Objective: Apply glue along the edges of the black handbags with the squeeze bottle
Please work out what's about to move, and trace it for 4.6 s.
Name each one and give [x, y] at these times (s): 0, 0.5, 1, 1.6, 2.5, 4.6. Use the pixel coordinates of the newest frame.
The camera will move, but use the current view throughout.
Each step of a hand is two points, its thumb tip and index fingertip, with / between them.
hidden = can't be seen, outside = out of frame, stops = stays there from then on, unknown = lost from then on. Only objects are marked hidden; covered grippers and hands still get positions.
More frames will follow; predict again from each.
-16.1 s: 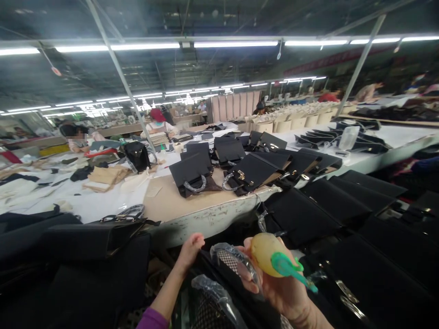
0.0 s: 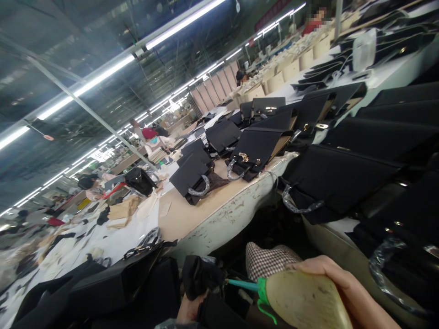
yellow glue squeeze bottle with green nozzle: hidden hidden [354, 267] [311, 249] [327, 269] [363, 280]
black handbag with plastic-wrapped handles: hidden hidden [233, 314] [250, 321] outside [261, 324]

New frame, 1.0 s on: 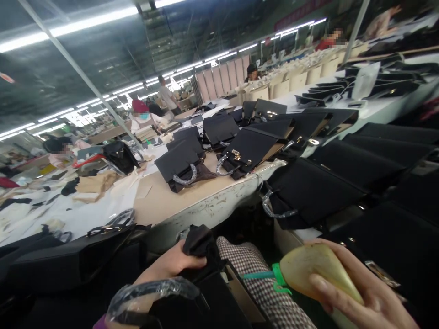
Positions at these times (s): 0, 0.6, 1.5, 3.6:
yellow glue squeeze bottle with green nozzle: [314, 272] [281, 251] [291, 271] [315, 282]
black handbag with plastic-wrapped handles: [195, 302] [210, 308] [212, 321] [220, 312]
left hand: [206, 262]/[203, 252] [218, 253]/[216, 247] [220, 254]/[218, 246] outside/[218, 308]
right hand: [310, 273]/[307, 247] [272, 253]/[278, 232] [279, 275]/[281, 250] [305, 275]/[311, 264]

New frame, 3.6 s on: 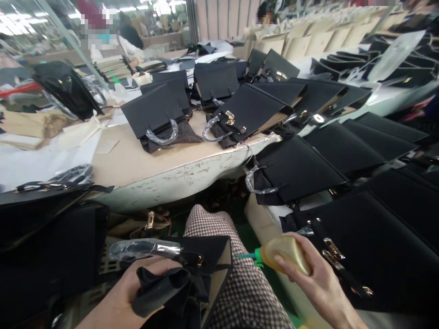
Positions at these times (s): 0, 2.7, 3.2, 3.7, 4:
yellow glue squeeze bottle with green nozzle: [283, 254] [266, 262] [275, 264] [271, 272] [274, 288]
black handbag with plastic-wrapped handles: [185, 279] hidden hidden [183, 290] [183, 292]
right hand: [276, 249]/[281, 238] [259, 255]/[264, 248] [266, 254]/[269, 255] [262, 260]/[263, 263] [267, 277]/[264, 281]

